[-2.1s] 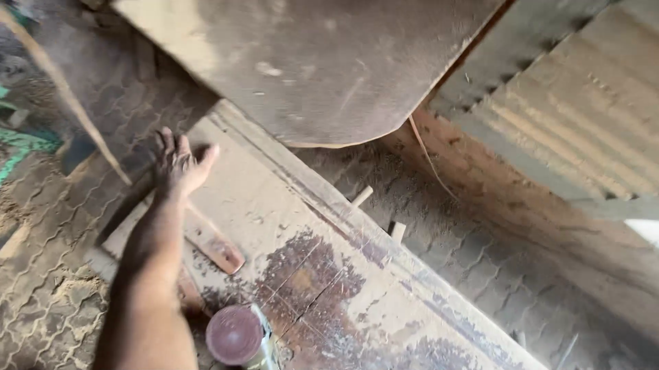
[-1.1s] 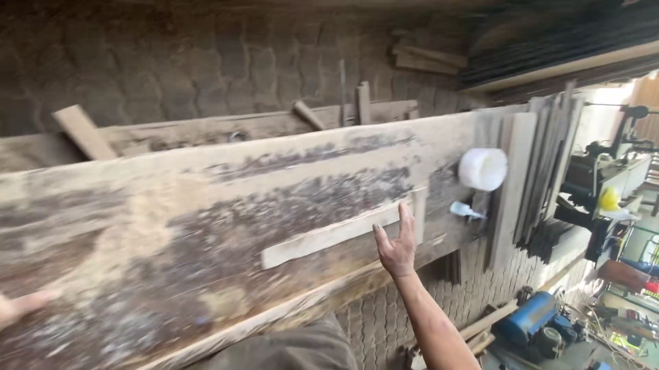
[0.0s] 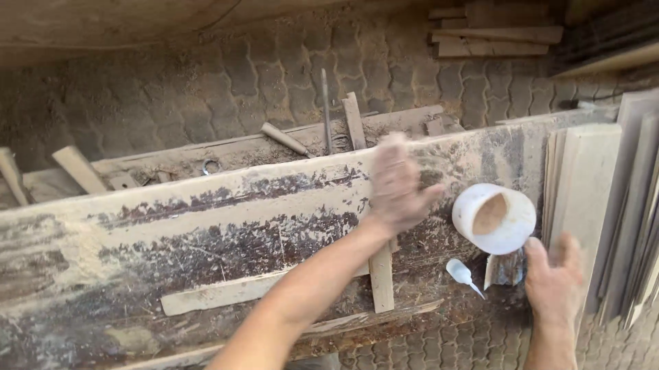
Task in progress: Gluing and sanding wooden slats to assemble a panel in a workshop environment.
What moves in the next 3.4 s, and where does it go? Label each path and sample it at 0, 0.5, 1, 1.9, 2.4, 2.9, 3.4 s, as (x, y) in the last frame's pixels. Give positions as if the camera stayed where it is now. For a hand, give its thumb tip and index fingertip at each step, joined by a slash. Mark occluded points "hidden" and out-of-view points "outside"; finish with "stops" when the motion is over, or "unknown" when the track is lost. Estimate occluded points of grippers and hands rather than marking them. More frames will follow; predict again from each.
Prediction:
white plastic cup of sawdust: (495, 218) (532, 222) (258, 136) (112, 176) (102, 175) (90, 181) (102, 189)
left hand: (449, 188)/(416, 153) (451, 264)/(434, 233) (217, 216)/(195, 186) (166, 266)/(162, 229) (114, 218)/(108, 206) (103, 209)/(85, 207) outside
right hand: (536, 243)/(572, 236) (541, 243)/(537, 231) (289, 124)/(281, 106) (146, 162)/(140, 145) (145, 157)/(141, 140) (143, 165)/(135, 148) (153, 169)/(146, 155)

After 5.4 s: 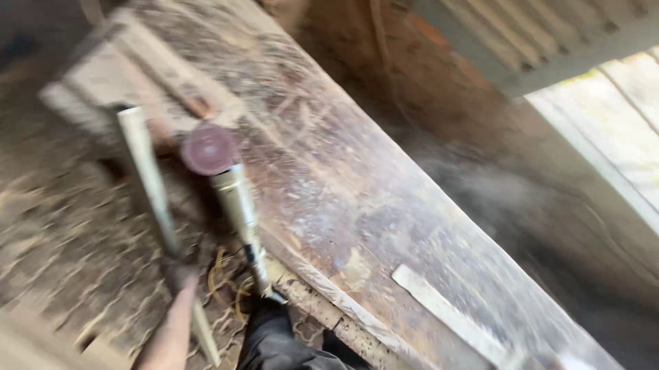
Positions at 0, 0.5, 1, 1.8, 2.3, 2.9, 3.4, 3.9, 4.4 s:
long grey-green bar: (167, 231) (195, 127) (436, 311) (505, 229) (550, 260) (584, 355) stops
left hand: (200, 251)/(162, 254) (131, 199)/(122, 200) unknown

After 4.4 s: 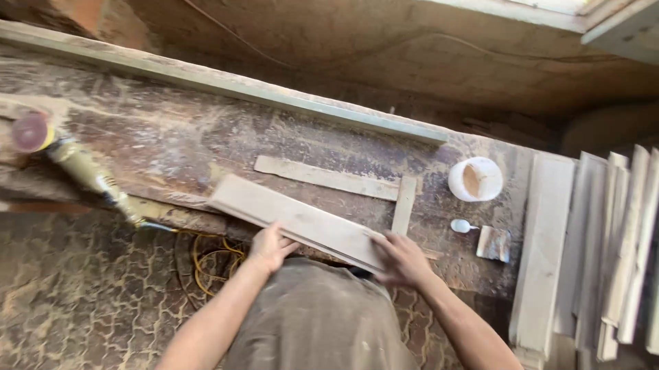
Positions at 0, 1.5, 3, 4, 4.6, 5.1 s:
pale wooden slat with knots: (301, 222) (288, 194) (308, 218) stops
small glue bottle with nozzle: (461, 226) (461, 226) (469, 232) (380, 227) (377, 227) (370, 234)
left hand: (280, 219)/(289, 220) (219, 179)/(208, 173) (473, 235)/(472, 230) (384, 226)/(385, 238) (381, 223)/(382, 237) (374, 230)/(376, 237)
right hand: (378, 278)/(373, 234) (366, 226)/(377, 197) (475, 242)/(469, 223) (485, 149)/(489, 151) (427, 185)/(428, 184) (366, 201)/(365, 196)

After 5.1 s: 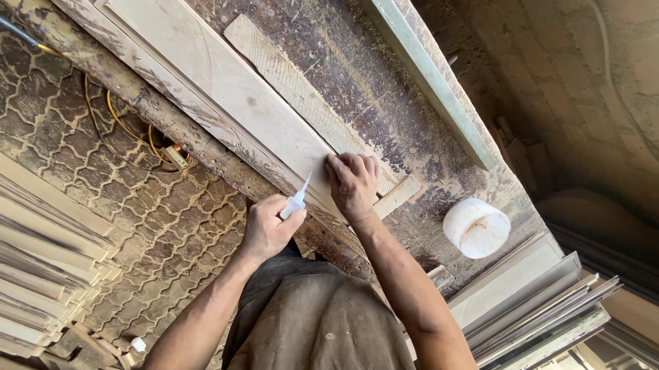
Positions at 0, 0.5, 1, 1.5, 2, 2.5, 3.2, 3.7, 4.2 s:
small glue bottle with nozzle: (293, 206) (283, 201) (298, 206) (310, 206) (313, 204) (312, 205) (315, 159) (318, 158) (296, 104)
left hand: (300, 211)/(297, 215) (288, 210)/(285, 205) (303, 213)/(294, 214) (319, 214)/(306, 214) (321, 212)/(307, 214) (323, 211)/(310, 215) (305, 162)/(296, 165) (308, 161)/(300, 163) (306, 113)/(298, 115)
right hand: (327, 165)/(330, 159) (301, 201)/(339, 162) (318, 228)/(366, 202) (351, 271)/(398, 255) (351, 269)/(399, 254) (412, 280)/(440, 281) (450, 246)/(445, 245) (455, 247)/(453, 246) (349, 182)/(355, 179)

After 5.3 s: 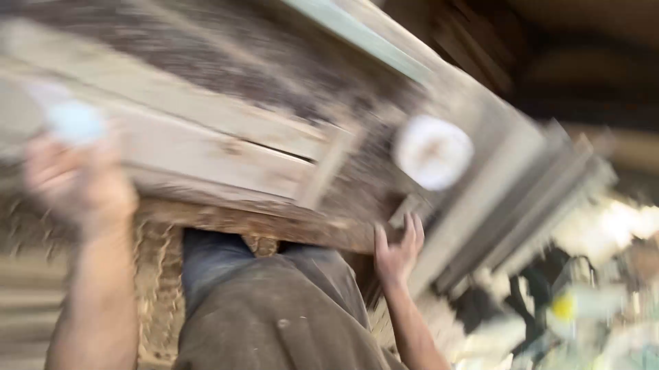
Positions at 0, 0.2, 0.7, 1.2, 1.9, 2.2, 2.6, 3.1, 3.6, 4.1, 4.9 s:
small glue bottle with nozzle: (74, 121) (132, 138) (127, 129) (123, 94) (131, 85) (123, 81) (110, 83) (155, 135) (174, 143) (69, 146) (113, 150)
folded piece of sandpaper: (410, 211) (409, 220) (349, 203) (236, 110) (246, 106) (246, 114) (227, 120) (288, 141) (356, 154) (351, 143) (357, 155)
left hand: (105, 140)/(82, 141) (150, 150)/(131, 137) (146, 138)/(130, 130) (142, 95)/(127, 99) (149, 89)/(138, 101) (138, 83)/(127, 94) (123, 84)/(116, 89) (161, 139)/(154, 141) (184, 152)/(175, 151) (84, 146)/(81, 156) (122, 153)/(120, 160)
right hand: (376, 232)/(407, 216) (387, 219)/(424, 221) (343, 204)/(351, 208) (239, 123)/(246, 115) (249, 113)/(268, 111) (255, 124)/(267, 116) (243, 134)/(256, 121) (295, 152)/(319, 147) (354, 158)/(371, 157) (352, 144)/(368, 137) (359, 157)/(379, 154)

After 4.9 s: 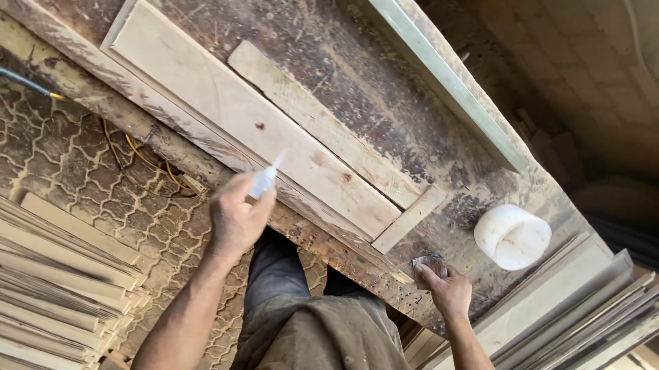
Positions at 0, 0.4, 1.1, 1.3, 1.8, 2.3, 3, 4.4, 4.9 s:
small glue bottle with nozzle: (263, 182) (318, 209) (357, 240) (354, 238) (315, 211) (303, 195) (312, 170) (319, 142) (323, 144)
folded piece of sandpaper: (428, 269) (433, 275) (435, 281) (431, 274) (431, 274) (431, 274) (418, 309) (376, 162) (412, 222)
left hand: (267, 187)/(262, 191) (322, 215)/(316, 215) (360, 248)/(354, 243) (355, 247)/(343, 247) (322, 218)/(316, 213) (310, 206)/(307, 189) (316, 183)/(317, 168) (325, 154)/(319, 153) (330, 157)/(315, 165)
right hand: (419, 268)/(433, 272) (420, 273)/(433, 279) (420, 278)/(429, 288) (480, 290)/(483, 292) (496, 230)/(491, 237) (375, 209)/(380, 208) (374, 311)/(416, 295) (368, 198)/(353, 181) (401, 254)/(390, 231)

